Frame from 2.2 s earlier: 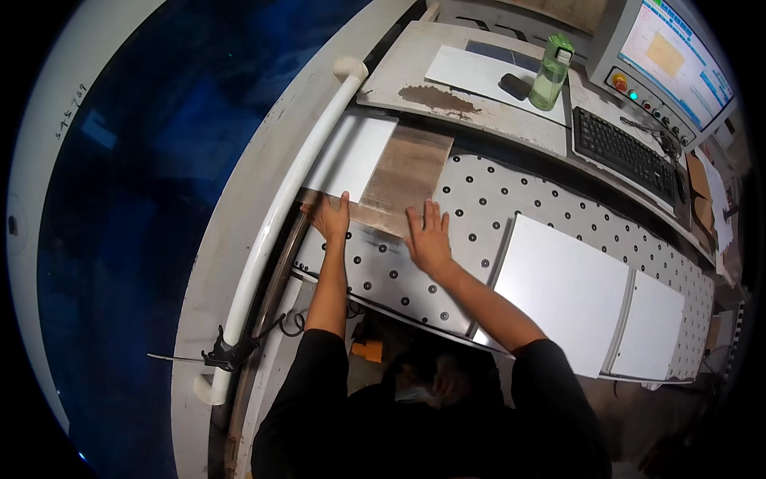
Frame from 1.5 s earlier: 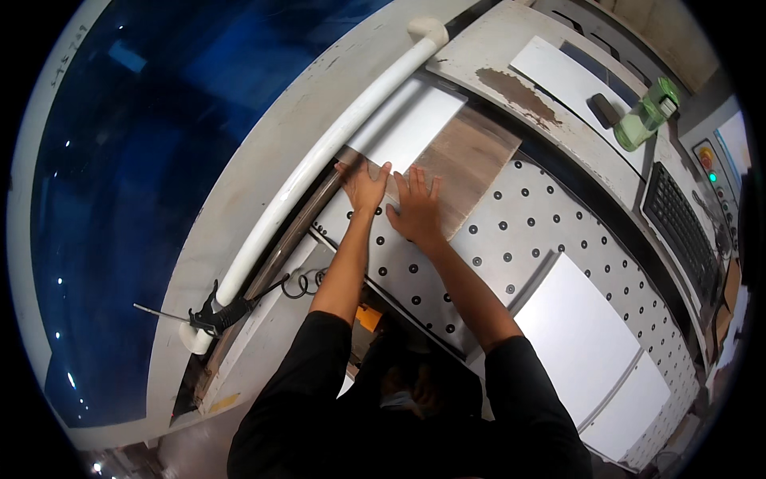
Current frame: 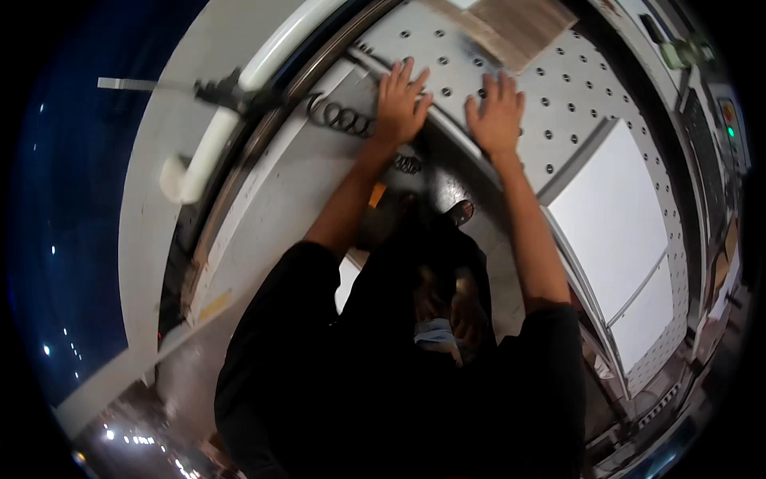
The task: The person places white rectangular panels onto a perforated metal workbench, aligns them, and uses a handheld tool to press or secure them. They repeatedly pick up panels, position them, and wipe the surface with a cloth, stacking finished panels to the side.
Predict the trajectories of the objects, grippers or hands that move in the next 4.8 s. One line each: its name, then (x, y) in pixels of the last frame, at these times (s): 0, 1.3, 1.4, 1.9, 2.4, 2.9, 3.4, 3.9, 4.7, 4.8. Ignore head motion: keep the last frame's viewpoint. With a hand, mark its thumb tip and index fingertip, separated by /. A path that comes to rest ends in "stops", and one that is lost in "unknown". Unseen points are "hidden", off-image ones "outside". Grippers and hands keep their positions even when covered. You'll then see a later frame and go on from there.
black air blow gun with coiled hose: (230, 95) (230, 95) (230, 95) (230, 95) (236, 81) (447, 253) (495, 234) (515, 209) hidden hidden
left hand: (431, 99)/(426, 72) (390, 266)/(389, 266) (385, 254)/(384, 251) (303, 245)/(260, 231) (264, 82)/(210, 56) (470, 264)/(468, 251) (524, 252)/(514, 237) (546, 231)/(547, 221) (556, 277)/(577, 242) (558, 280)/(580, 247)
right hand: (472, 98)/(489, 76) (498, 110)/(502, 88) (495, 112)/(498, 89) (485, 117)/(493, 95) (479, 113)/(487, 93) (553, 166)/(534, 161) (606, 212)/(593, 216) (577, 237)/(601, 203) outside outside/(622, 474)

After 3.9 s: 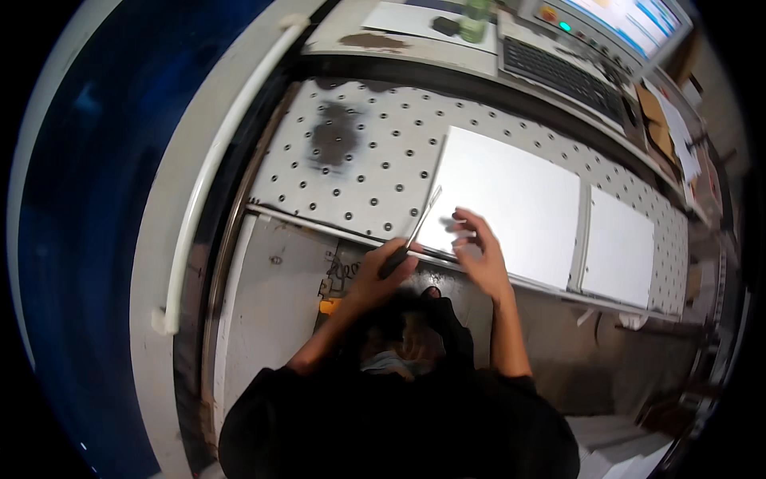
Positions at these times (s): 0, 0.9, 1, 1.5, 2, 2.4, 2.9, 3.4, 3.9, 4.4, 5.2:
black air blow gun with coiled hose: (394, 260) hidden hidden hidden (585, 267) (458, 221) (439, 240) (354, 178) (169, 260) (179, 245) (179, 245)
white rectangular panel: (285, 111) (285, 111) (285, 111) (285, 111) (285, 111) (285, 111) (315, 110) (332, 154) (332, 154) (346, 149) (517, 207)
left hand: (412, 262)/(415, 254) (449, 290)/(454, 252) (451, 292)/(458, 255) (450, 293)/(456, 261) (422, 259)/(425, 227) (348, 172)/(337, 150) (357, 146)/(345, 130) (374, 259)/(373, 246) (347, 251)/(344, 239) (290, 177)/(276, 162) (424, 254)/(419, 223)
right hand: (454, 249)/(458, 209) (601, 446)/(578, 442) (599, 440)/(580, 430) (580, 437)/(565, 437) (597, 243)/(588, 238) (446, 222)/(450, 231) (427, 241)/(433, 247) (341, 185)/(350, 182) (169, 279)/(161, 257) (364, 201)/(391, 180) (528, 254)/(551, 244)

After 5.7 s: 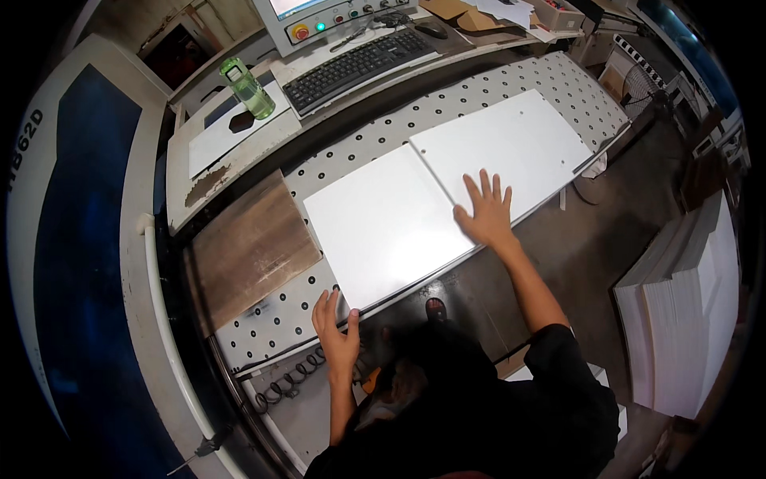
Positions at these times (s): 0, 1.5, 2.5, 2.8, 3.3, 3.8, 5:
brown wood-grain board: (251, 251) (246, 254) (223, 267) (218, 268) (229, 260) stops
white rectangular panel: (385, 224) (385, 224) (331, 238) (273, 266) (207, 292) (194, 273) (184, 280)
left hand: (356, 311)/(337, 292) (274, 287)/(246, 288) (235, 301)/(213, 298) (227, 297)/(214, 295) (253, 294)/(232, 290) (221, 280)/(205, 276) (226, 296)/(207, 310)
right hand: (458, 209)/(469, 176) (473, 195)/(483, 168) (405, 221)/(418, 193) (336, 240)/(346, 211) (305, 327)/(294, 303) (307, 331)/(295, 307) (275, 288)/(262, 266)

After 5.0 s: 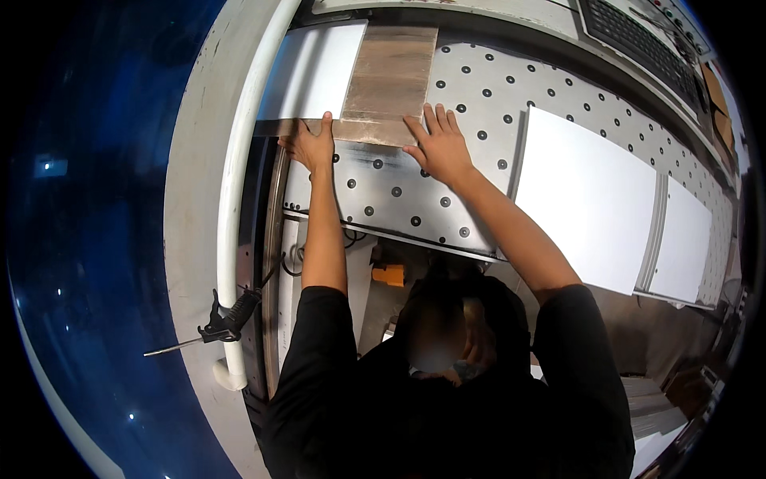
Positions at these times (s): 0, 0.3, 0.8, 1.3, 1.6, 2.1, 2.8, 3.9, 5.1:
white rectangular panel: (311, 72) (314, 68) (317, 69) (315, 62) (295, 71) (292, 116) stops
left hand: (331, 115)/(293, 115) (326, 117)/(289, 118) (326, 119)/(294, 120) (327, 116)/(295, 120) (332, 116)/(299, 119) (338, 124)/(306, 120) (397, 157)/(379, 140) (377, 164)/(363, 149) (380, 167)/(365, 148)
right hand: (407, 148)/(410, 115) (390, 148)/(384, 122) (333, 145)/(330, 110) (334, 144)/(329, 110) (337, 142)/(332, 111) (292, 386)/(257, 367) (389, 459)/(361, 452) outside/(424, 478) (441, 250)/(436, 226)

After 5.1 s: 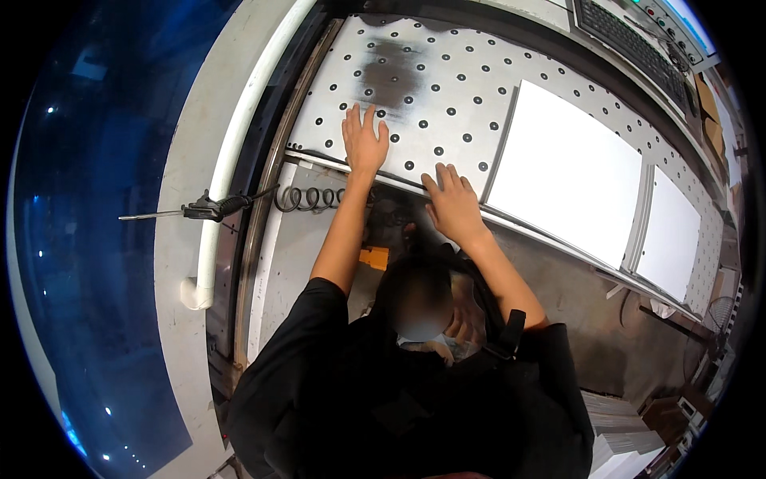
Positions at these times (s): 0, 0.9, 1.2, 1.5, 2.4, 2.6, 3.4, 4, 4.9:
black air blow gun with coiled hose: (213, 207) (213, 207) (210, 209) (271, 195) (378, 223) (373, 223) (482, 173) (506, 202) (424, 107)
white rectangular panel: (327, 29) (327, 29) (327, 29) (327, 29) (327, 29) (327, 29) (327, 29) (368, 38) (389, 103)
left hand: (383, 124)/(371, 106) (286, 215)/(248, 210) (230, 184)/(159, 218) (296, 185)/(261, 147) (391, 229)/(400, 200) (386, 229)/(395, 203) (483, 198)/(458, 125) (403, 75)/(390, 58) (402, 219)/(400, 204)
right hand: (431, 202)/(429, 177) (433, 199)/(427, 175) (434, 202)/(427, 172) (434, 207)/(427, 172) (434, 214)/(427, 174) (436, 207)/(430, 174) (462, 180)/(475, 152) (505, 200)/(482, 214) (402, 123)/(412, 145)

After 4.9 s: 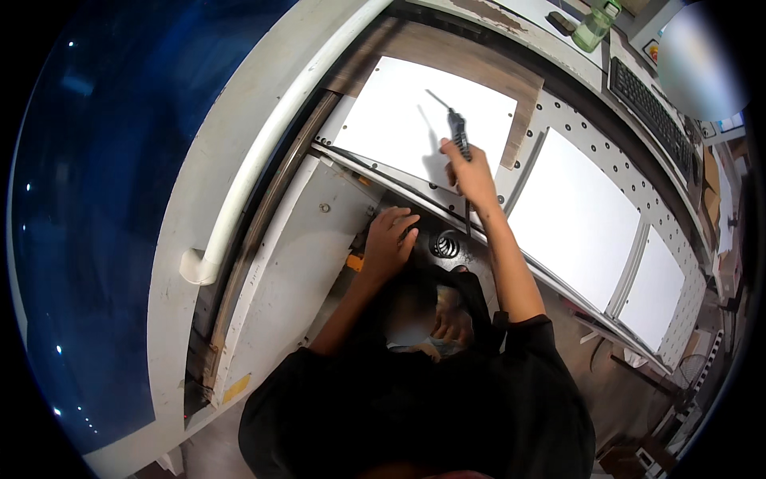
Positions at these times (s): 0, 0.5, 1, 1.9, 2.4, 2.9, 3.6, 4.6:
black air blow gun with coiled hose: (460, 134) (204, 206) (243, 196) stops
brown wood-grain board: (449, 57) (449, 57) (449, 57) (449, 57) (449, 57) (449, 57) (449, 57) (419, 69)
white rectangular panel: (429, 122) (429, 122) (429, 122) (545, 190) (629, 271) (654, 290) (655, 292) (659, 286)
white rectangular panel: (577, 218) (577, 218) (577, 218) (577, 218) (577, 218) (577, 218) (577, 218) (564, 201)
left hand: (417, 234)/(417, 220) (448, 268)/(451, 256) (388, 185)/(384, 163) (446, 201)/(439, 182) (504, 233)/(510, 214) (474, 225)/(477, 211) (445, 196)/(445, 181) (386, 104)/(367, 79)
right hand: (440, 145)/(442, 166) (217, 227)/(208, 178) (391, 170)/(414, 132) (571, 242)/(580, 237) (565, 251)/(594, 242) (624, 264)/(639, 261) (630, 271)/(643, 269) (591, 248)/(608, 247)

